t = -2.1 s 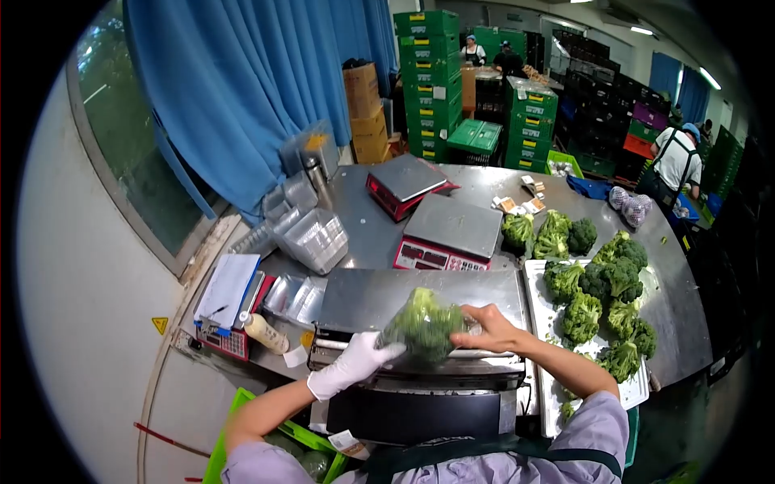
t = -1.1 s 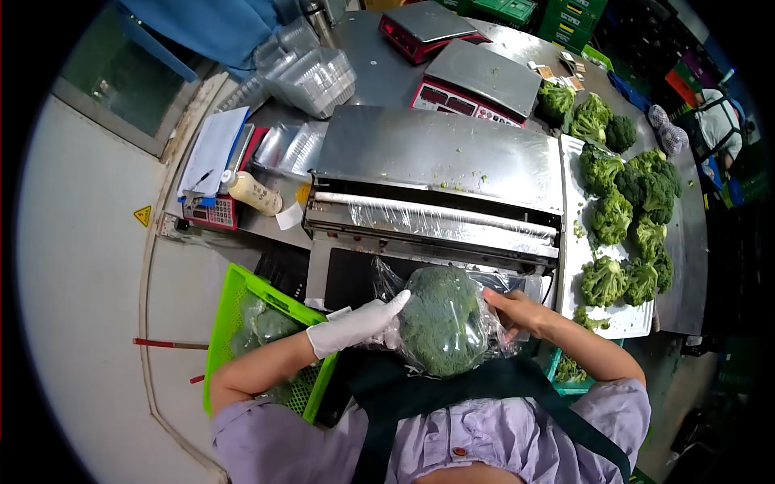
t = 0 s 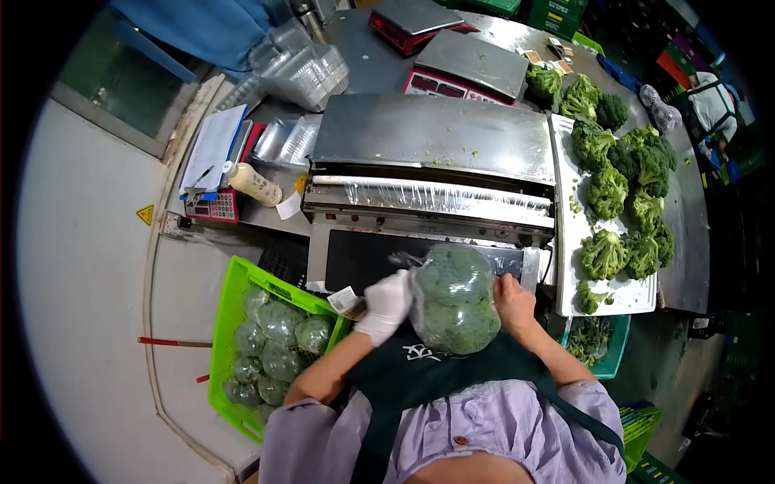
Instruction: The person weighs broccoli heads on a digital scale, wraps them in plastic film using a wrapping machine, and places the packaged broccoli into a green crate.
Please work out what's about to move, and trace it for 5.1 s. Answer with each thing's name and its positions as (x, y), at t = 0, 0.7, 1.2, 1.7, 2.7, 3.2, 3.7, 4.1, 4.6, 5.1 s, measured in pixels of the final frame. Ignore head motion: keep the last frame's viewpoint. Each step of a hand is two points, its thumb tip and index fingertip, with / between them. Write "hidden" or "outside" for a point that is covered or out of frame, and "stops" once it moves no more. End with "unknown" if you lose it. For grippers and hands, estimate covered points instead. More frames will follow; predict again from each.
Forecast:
large broccoli head in plastic film: (455, 298) (416, 370) (443, 372) (489, 320) (440, 95) (445, 100) (445, 100) (437, 116) (435, 155) (432, 306)
left hand: (411, 276)/(406, 282) (425, 344)/(444, 321) (429, 330)/(452, 311) (447, 354)/(454, 293) (393, 131)/(415, 96) (383, 191)/(384, 184) (287, 100)/(290, 117) (409, 159)/(412, 99) (416, 189)/(406, 137) (420, 298)/(409, 314)
right hand: (495, 281)/(503, 286) (507, 274)/(524, 261) (337, 315)/(343, 305) (454, 230)/(451, 235) (475, 130)/(451, 91) (499, 204)/(493, 197) (622, 137)/(606, 128) (459, 175)/(470, 104) (466, 203)/(463, 144) (459, 293)/(462, 305)

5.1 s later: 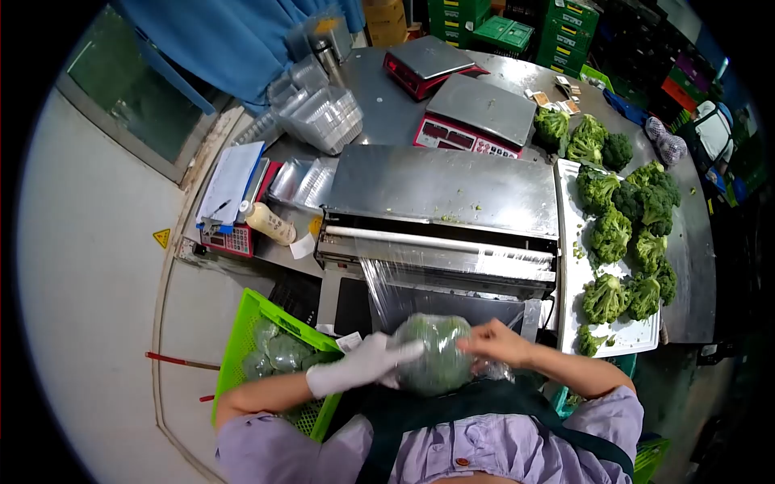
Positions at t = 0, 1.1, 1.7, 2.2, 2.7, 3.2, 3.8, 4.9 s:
large broccoli head in plastic film: (432, 353) (434, 345) (398, 416) (419, 425) (432, 395) (361, 387) (288, 415) (293, 410)
left hand: (420, 347)/(410, 359) (382, 323)/(386, 316) (414, 373)/(427, 374) (417, 340)/(441, 338) (399, 405)/(418, 348) (365, 409)/(355, 355) (282, 414)/(284, 403) (289, 405)/(294, 401)
right hand: (457, 344)/(460, 353) (487, 327)/(494, 338) (427, 365)/(435, 355) (352, 420)/(352, 404) (421, 321)/(418, 367) (335, 320)/(340, 334) (326, 366)/(332, 373) (316, 411)/(298, 411)

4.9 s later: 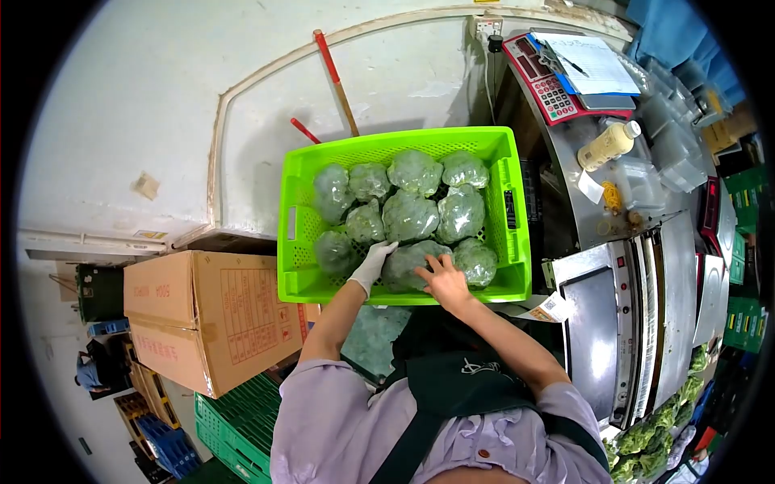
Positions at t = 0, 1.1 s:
small wrapped broccoli head: (335, 252) (331, 232)
left hand: (396, 242)/(401, 242) (337, 236)/(310, 235)
right hand: (429, 290)/(418, 270) (454, 319)/(453, 308)

